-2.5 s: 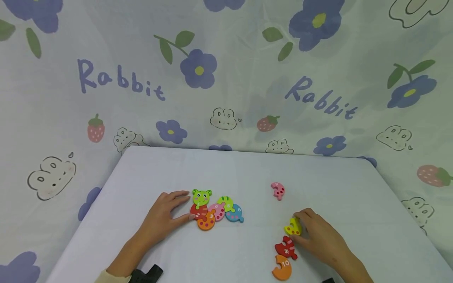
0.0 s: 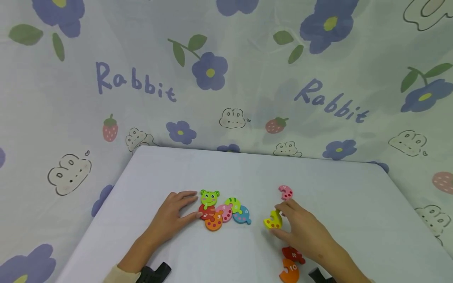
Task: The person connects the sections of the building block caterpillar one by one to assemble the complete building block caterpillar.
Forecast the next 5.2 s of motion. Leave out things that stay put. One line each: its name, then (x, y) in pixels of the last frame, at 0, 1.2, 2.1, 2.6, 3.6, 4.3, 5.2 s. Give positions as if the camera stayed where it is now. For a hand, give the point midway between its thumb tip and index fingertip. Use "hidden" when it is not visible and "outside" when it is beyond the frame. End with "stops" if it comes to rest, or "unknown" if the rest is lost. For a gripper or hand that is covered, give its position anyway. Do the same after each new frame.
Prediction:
yellow caterpillar block with red dots: (274, 221) (255, 220) (250, 223) stops
right hand: (269, 226) (250, 225) (246, 227) (246, 229) (266, 232) (282, 253) (283, 281)

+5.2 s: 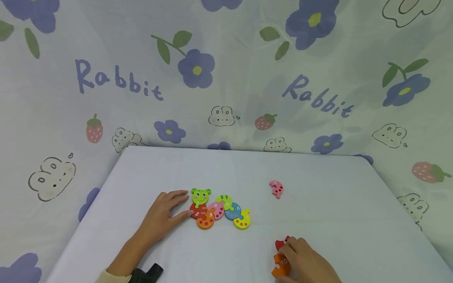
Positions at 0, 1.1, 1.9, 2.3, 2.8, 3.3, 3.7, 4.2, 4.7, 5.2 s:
red striped caterpillar block: (283, 244) (297, 230) (295, 225) (292, 225) (289, 223) (290, 223) (289, 223) (279, 216) (263, 210) (254, 209)
orange caterpillar tail block numbered 10: (282, 267) (288, 248) stops
right hand: (275, 274) (293, 240) (294, 228) (285, 230) (283, 230) (286, 230) (285, 230) (275, 223) (259, 217) (248, 216)

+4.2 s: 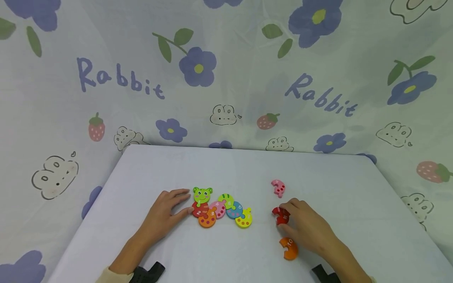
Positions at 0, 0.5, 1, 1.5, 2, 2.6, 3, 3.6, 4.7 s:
red striped caterpillar block: (281, 215) (265, 209) (256, 209) stops
right hand: (277, 222) (261, 216) (250, 215) (248, 213) (247, 214) (251, 213) (264, 200) (274, 190) (273, 192)

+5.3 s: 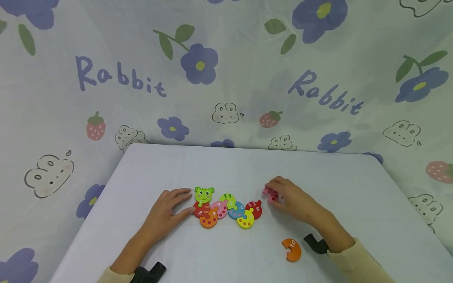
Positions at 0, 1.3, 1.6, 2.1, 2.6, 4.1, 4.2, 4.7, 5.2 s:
pink caterpillar block with red dots: (271, 194) (262, 200) stops
orange caterpillar tail block numbered 10: (293, 250) (293, 250) (293, 250) (293, 250) (293, 250) (291, 244) (290, 241) (281, 217) (273, 211)
right hand: (264, 199) (256, 207) (255, 207) (259, 208) (271, 215) (284, 253) (284, 248) (275, 224) (268, 216)

